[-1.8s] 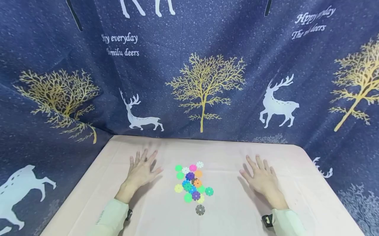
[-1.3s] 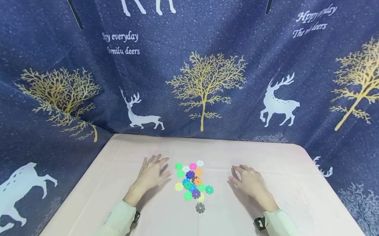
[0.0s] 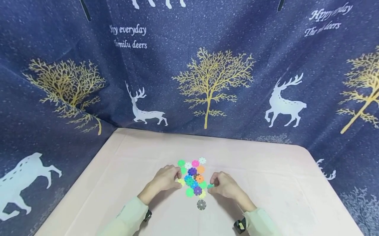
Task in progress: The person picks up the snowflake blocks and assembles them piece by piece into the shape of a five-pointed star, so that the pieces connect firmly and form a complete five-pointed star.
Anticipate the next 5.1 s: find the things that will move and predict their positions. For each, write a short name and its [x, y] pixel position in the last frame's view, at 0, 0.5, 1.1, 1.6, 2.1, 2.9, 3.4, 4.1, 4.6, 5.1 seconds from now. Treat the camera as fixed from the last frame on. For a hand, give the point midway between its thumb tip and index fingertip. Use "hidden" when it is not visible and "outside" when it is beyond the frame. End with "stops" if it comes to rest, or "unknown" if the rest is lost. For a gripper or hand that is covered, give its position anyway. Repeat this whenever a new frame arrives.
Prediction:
yellow snowflake block: [181, 182] [181, 181] [186, 179] [192, 173] [196, 171] [200, 169] [201, 169] [199, 169] [193, 167] [190, 168]
teal green snowflake block: [210, 186] [211, 186] [209, 181] [207, 175] [206, 170] [207, 170] [206, 170] [205, 170] [200, 165] [197, 166]
left hand: [180, 184] [180, 184] [183, 185] [188, 179] [193, 177] [198, 176] [199, 175] [197, 175] [191, 173] [189, 173]
right hand: [209, 190] [210, 190] [209, 187] [206, 177] [207, 172] [209, 172] [209, 171] [208, 172] [204, 169] [198, 178]

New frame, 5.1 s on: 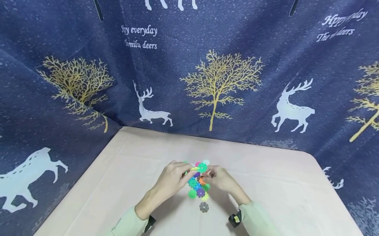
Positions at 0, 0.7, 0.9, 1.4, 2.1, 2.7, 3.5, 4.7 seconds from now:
orange snowflake block: [203, 181] [203, 180] [203, 180] [205, 179] [204, 174] [202, 170] [202, 171] [205, 172]
right hand: [203, 179] [203, 183] [203, 184] [204, 182] [202, 178] [201, 174] [200, 173] [205, 172]

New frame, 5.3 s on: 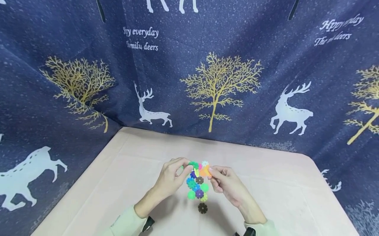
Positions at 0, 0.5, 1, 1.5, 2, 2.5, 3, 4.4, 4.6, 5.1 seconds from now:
yellow snowflake block: [197, 172] [198, 175] [200, 177] [199, 177] [186, 167] [194, 177] [195, 179] [193, 178] [185, 172] [163, 166]
teal green snowflake block: [194, 165] [196, 168] [198, 167] [197, 168] [184, 159] [193, 168] [194, 170] [191, 167] [183, 164] [161, 159]
orange snowflake block: [206, 171] [204, 175] [204, 175] [204, 175] [207, 173] [199, 177] [201, 179] [198, 175] [190, 170] [168, 164]
left hand: [192, 168] [195, 171] [197, 172] [195, 170] [184, 162] [191, 171] [192, 173] [189, 171] [181, 167] [158, 164]
right hand: [208, 175] [205, 179] [204, 177] [204, 177] [210, 177] [202, 182] [202, 181] [199, 175] [199, 175] [203, 178]

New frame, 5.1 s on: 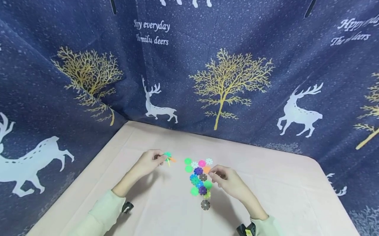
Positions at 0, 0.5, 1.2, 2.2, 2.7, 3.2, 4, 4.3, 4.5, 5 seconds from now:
yellow snowflake block: [169, 162] [156, 165] [152, 166] stops
teal green snowflake block: [167, 155] [156, 159] [151, 163] stops
orange snowflake block: [173, 160] [161, 162] [156, 163] stops
purple snowflake block: [203, 191] [203, 191] [203, 191] [203, 191] [203, 192] [206, 190] [212, 182] stops
teal green snowflake block: [195, 180] [195, 180] [195, 180] [195, 180] [195, 179] [195, 178] [198, 178] [203, 178] [204, 178] [206, 180]
left hand: [164, 160] [153, 163] [147, 163] [184, 174] [192, 181] [194, 181] [196, 183] [200, 180] [202, 180] [204, 181]
right hand: [209, 175] [210, 179] [206, 186] [202, 190] [204, 191] [206, 190] [212, 184] [214, 182] stops

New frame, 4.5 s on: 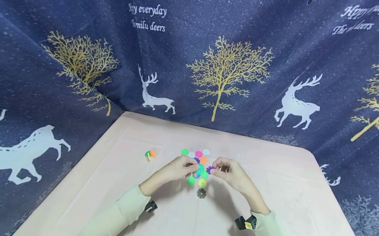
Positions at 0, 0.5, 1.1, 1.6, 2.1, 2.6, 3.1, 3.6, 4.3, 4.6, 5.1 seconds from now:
purple snowflake block: [210, 170] [209, 170] [211, 170] [210, 166] [205, 166] [205, 166] [203, 167] [204, 167] [204, 164] [204, 165] [201, 160]
teal green snowflake block: [200, 169] [202, 170] [204, 171] [203, 169] [198, 168] [198, 166] [197, 166] [196, 165] [196, 163] [196, 164] [193, 160]
bright green snowflake block: [204, 175] [204, 175] [204, 175] [204, 175] [204, 175] [204, 175] [203, 173] [205, 174] [209, 167] stops
left hand: [198, 171] [201, 172] [203, 173] [201, 171] [196, 171] [195, 171] [194, 171] [194, 173] [196, 170] [196, 170] [193, 165]
right hand: [211, 172] [210, 172] [212, 173] [209, 169] [205, 167] [205, 168] [203, 175] [205, 177] [206, 169] [209, 167] [209, 167]

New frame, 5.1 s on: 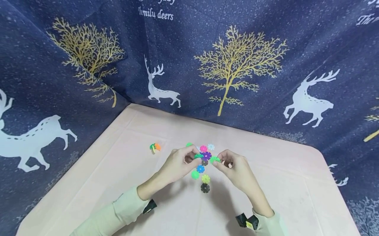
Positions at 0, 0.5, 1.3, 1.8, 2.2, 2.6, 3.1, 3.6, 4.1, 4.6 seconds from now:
purple snowflake block: [207, 156] [208, 155] [209, 150] [213, 150] [213, 152] [214, 155] [212, 153] [198, 149] [181, 149] [168, 158]
teal green snowflake block: [199, 156] [201, 157] hidden hidden [213, 161] [217, 164] [215, 162] [200, 158] [183, 157] [168, 166]
bright green snowflake block: [215, 160] [211, 162] [215, 158] [220, 157] [222, 158] [222, 160] [221, 158] [204, 153] [190, 153] hidden
left hand: [199, 160] [199, 161] [208, 162] [209, 154] [212, 153] [212, 159] [210, 158] [196, 154] [179, 153] [166, 161]

